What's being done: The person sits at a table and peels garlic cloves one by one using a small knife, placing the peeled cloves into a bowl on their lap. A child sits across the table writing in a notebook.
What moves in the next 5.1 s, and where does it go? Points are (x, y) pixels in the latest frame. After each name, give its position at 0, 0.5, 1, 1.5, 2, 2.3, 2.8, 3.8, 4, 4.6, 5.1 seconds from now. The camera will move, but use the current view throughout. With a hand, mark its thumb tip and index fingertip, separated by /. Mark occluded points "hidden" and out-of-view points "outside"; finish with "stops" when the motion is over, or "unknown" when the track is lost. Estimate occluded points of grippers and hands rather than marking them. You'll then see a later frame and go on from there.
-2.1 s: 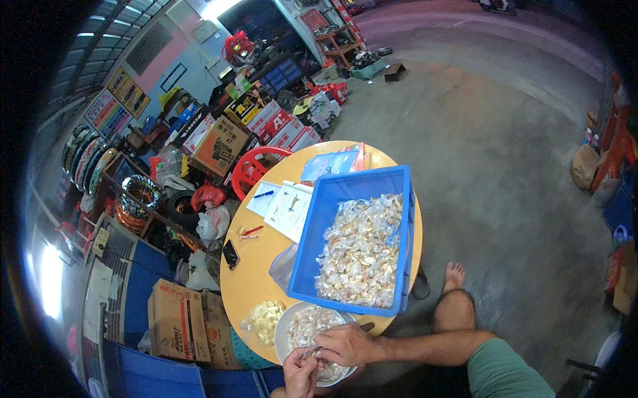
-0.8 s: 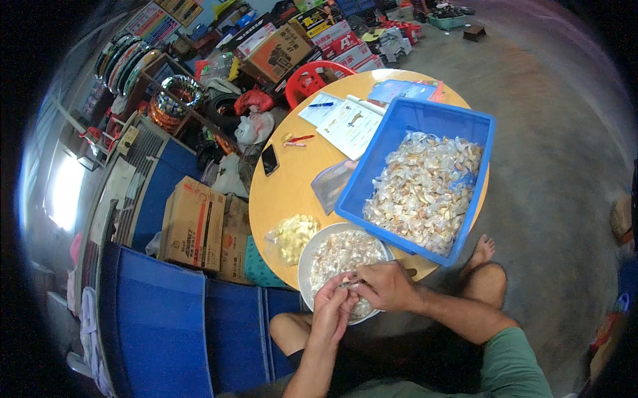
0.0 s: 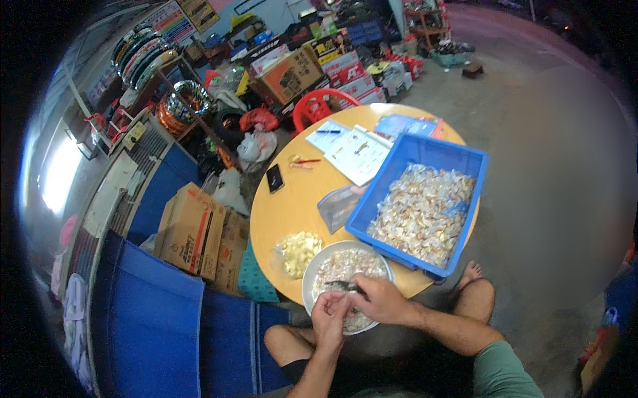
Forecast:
small knife: (345, 286) (373, 284) (373, 300) (364, 309) (368, 311) (370, 311) (375, 311) (376, 308) (377, 307) (375, 292) (361, 281)
left hand: (347, 299)/(342, 295) (407, 374)/(415, 370) outside (426, 394)/(422, 396) (425, 393)/(421, 395) (422, 392)/(419, 392) (422, 391)/(420, 390) (435, 395)/(436, 391) (433, 393)/(435, 390) (419, 379)/(418, 377) (353, 308)/(345, 301)
right hand: (353, 296)/(356, 286) (370, 298)/(377, 291) (368, 313)/(375, 306) (359, 320)/(368, 314) (363, 322)/(371, 318) (363, 323)/(370, 314) (367, 322)/(371, 311) (367, 321)/(371, 312) (370, 318)/(375, 317) (368, 305)/(372, 299) (360, 293)/(362, 287)

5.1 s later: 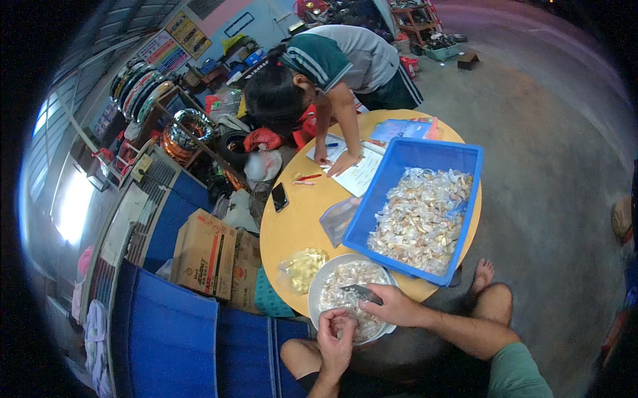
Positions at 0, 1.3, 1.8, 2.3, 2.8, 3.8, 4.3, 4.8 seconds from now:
garlic clove: hidden (362, 297) (362, 298) (359, 293) (353, 295) (358, 297) (357, 299) (344, 294)
left hand: (355, 320)/(347, 313) (361, 301)/(361, 292) (362, 302)/(363, 291) (355, 296)/(358, 285) (345, 296)/(354, 290) (352, 296)/(363, 296) (354, 299)/(364, 293) (337, 293)/(345, 287)
right hand: (361, 305)/(364, 298) (372, 299)/(380, 291) (370, 298)/(380, 294) (368, 303)/(376, 297) (373, 297)/(379, 289) (368, 299)/(377, 292) (368, 298)/(375, 292) (366, 306)/(372, 298)

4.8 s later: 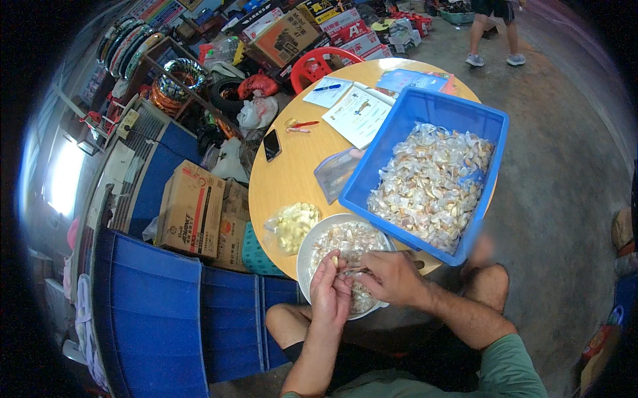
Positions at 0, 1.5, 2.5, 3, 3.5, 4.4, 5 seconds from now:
garlic clove: (336, 261) (353, 267) (349, 272) (341, 262) (349, 266) (348, 268) (337, 260)
left hand: (328, 260)/(338, 252) (350, 268)/(349, 261) (351, 272)/(349, 265) (337, 265)/(340, 257) (345, 267)/(344, 262) (346, 271)/(345, 263) (330, 263)/(332, 255)

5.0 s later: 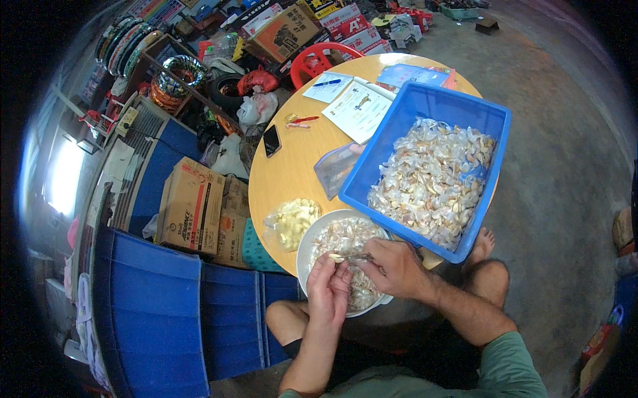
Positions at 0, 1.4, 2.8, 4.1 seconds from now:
small knife: (359, 257) (357, 264) (359, 259) (353, 271)
garlic clove: (336, 258) (345, 266) (351, 276) (346, 267)
left hand: (329, 260)/(331, 252) (341, 268)/(347, 258) (350, 261)/(349, 259) (344, 272)/(348, 261)

